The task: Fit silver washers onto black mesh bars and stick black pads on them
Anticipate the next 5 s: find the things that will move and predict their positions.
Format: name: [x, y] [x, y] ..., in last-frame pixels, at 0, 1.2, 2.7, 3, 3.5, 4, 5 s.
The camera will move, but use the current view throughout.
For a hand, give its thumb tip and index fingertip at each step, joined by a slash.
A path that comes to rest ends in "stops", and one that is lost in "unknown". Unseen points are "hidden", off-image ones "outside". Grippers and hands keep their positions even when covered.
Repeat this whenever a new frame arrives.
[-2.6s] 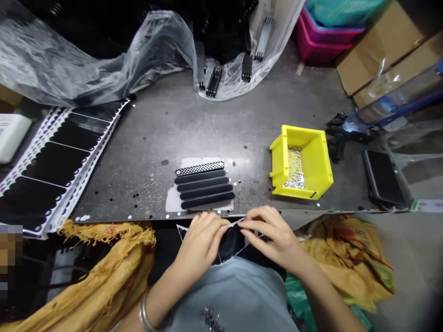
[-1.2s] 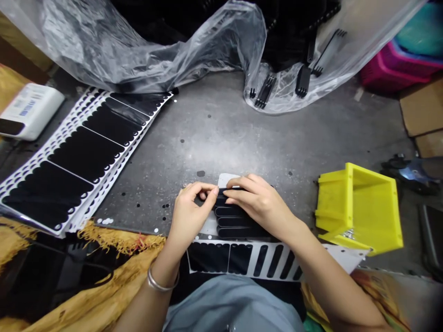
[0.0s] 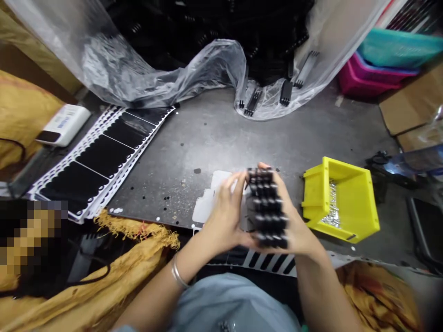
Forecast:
bunch of five black mesh bars: [267, 208] [232, 198] stops
white backing sheet with black pads: [260, 261] [252, 257] [242, 247] [242, 247] [245, 266] [240, 251] [240, 251]
black adhesive pad: hidden [282, 274] [228, 216] stops
black adhesive pad: hidden [260, 272] [258, 249] [258, 249] [290, 254] [224, 211] [227, 208]
left hand: [261, 239]/[243, 176] [277, 239]/[276, 246] [206, 214]/[204, 222] [211, 220]/[212, 221] [247, 243]/[260, 242] [200, 208]/[204, 208] [206, 214]/[208, 216]
right hand: [231, 237]/[256, 167] [287, 244]/[284, 232] [253, 215]/[247, 213] [277, 229]/[268, 219] [298, 269]/[296, 267] [223, 212]/[217, 212] [267, 228]/[258, 219]

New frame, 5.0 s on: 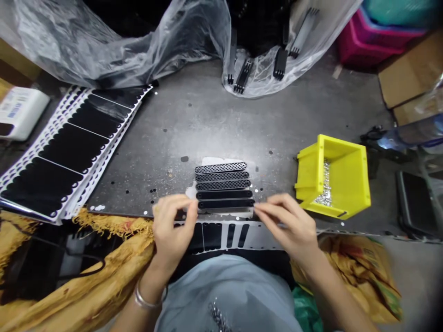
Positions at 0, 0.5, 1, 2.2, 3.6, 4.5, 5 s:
white backing sheet with black pads: [235, 236] [242, 237] [227, 232] [227, 232] [236, 241] [234, 244] [230, 246]
black adhesive pad: [243, 236] [298, 230] [206, 187] [204, 188] [221, 185] stops
black adhesive pad: hidden hidden [224, 231] [224, 231] [233, 241] [236, 249] [237, 245]
left hand: [196, 203]/[198, 205] [232, 230]/[242, 227] [192, 186]/[196, 187] [193, 186]/[197, 189] [222, 228]/[229, 220] [230, 228]/[231, 233] [228, 230]/[234, 224]
right hand: [259, 212]/[250, 204] [295, 240]/[294, 228] [208, 191]/[203, 186] [209, 191]/[198, 186] [250, 237]/[239, 232] [251, 252]/[239, 239] [244, 233]/[245, 219]

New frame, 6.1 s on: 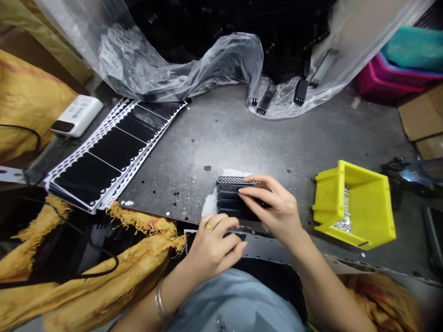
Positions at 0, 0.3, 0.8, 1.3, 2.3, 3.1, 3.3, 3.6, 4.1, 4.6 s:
white backing sheet with black pads: [255, 249] [254, 249] [254, 249] [254, 249] [254, 249] [244, 251] [251, 246] [247, 245] stops
black adhesive pad: [248, 189] [223, 188] [221, 189] [235, 189] stops
black adhesive pad: hidden hidden hidden hidden [248, 252] [246, 269] [298, 229] [223, 180] [223, 181] [237, 179]
left hand: [242, 241]/[242, 243] [210, 193]/[216, 191] [214, 184]/[218, 189] [217, 185]/[216, 192] [219, 183]/[215, 189] [236, 232]/[238, 238] [238, 235]/[242, 231] [211, 176]/[218, 175] [216, 176]/[220, 181] [218, 176]/[217, 181]
right hand: [246, 196]/[238, 195] [225, 194]/[221, 190] [226, 194]/[220, 191] [248, 192]/[244, 185] [264, 187]/[258, 185] [264, 275]/[257, 276] [287, 235]/[286, 223] [228, 182]/[222, 181] [225, 182]/[220, 184] [259, 177]/[254, 180]

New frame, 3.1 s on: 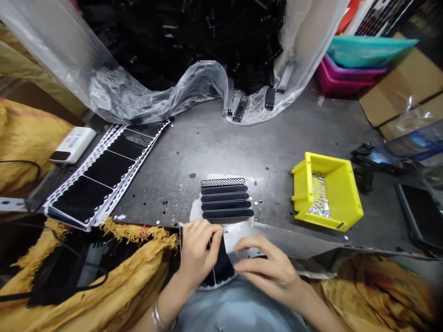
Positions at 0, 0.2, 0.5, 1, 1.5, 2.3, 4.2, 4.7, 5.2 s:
white backing sheet with black pads: [234, 251] [241, 246] stops
black adhesive pad: [229, 263] [266, 217] [206, 185] [206, 186] [218, 182] [224, 181] hidden hidden hidden
large clear plastic bag: [197, 83] [197, 83] [197, 83] [197, 83] [197, 83] [197, 83] [140, 106] [117, 110] hidden
left hand: [219, 230]/[222, 237] [222, 233]/[225, 229] [195, 182]/[202, 181] [200, 182]/[204, 186] [201, 182]/[202, 187] [232, 221]/[219, 179] unknown
right hand: [246, 267]/[237, 267] [258, 224]/[255, 213] [208, 186]/[205, 186] [206, 186]/[203, 189] [236, 177]/[233, 181] [264, 199]/[254, 184] [129, 112]/[130, 106] [115, 118]/[112, 107] unknown

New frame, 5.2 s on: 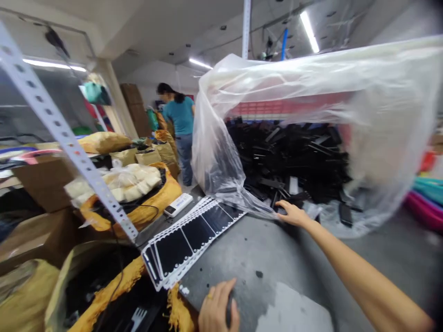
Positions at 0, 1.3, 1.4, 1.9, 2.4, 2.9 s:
black mesh bar: hidden [311, 303] [311, 301] outside [310, 331] [307, 331]
black mesh bar: hidden hidden hidden outside [340, 312] [323, 301]
left hand: [228, 301]/[233, 281] outside outside outside/[284, 322] outside/[298, 318] [290, 330]/[293, 317]

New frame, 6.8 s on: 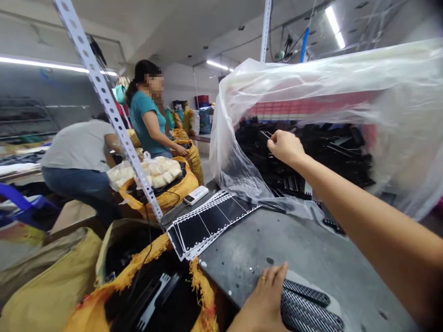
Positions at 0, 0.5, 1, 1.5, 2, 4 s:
black mesh bar: hidden outside [310, 320] [318, 325] [324, 323] [318, 321]
black mesh bar: [309, 319] [315, 325] [309, 308] [318, 313] [324, 312] [318, 309]
black mesh bar: [306, 291] [306, 291] [297, 281] [315, 292] [316, 287] [310, 283]
black mesh bar: [311, 309] [312, 309] [305, 297] [317, 303] [319, 299] [313, 296]
black mesh bar: [268, 136] outside outside outside outside outside
left hand: outside/[284, 266] outside/[286, 265] [279, 290]/[280, 256] outside/[307, 275] outside/[315, 278] [304, 322]/[296, 269]
right hand: [269, 144]/[268, 144] outside outside outside/[347, 317] [350, 318]/[345, 286] outside

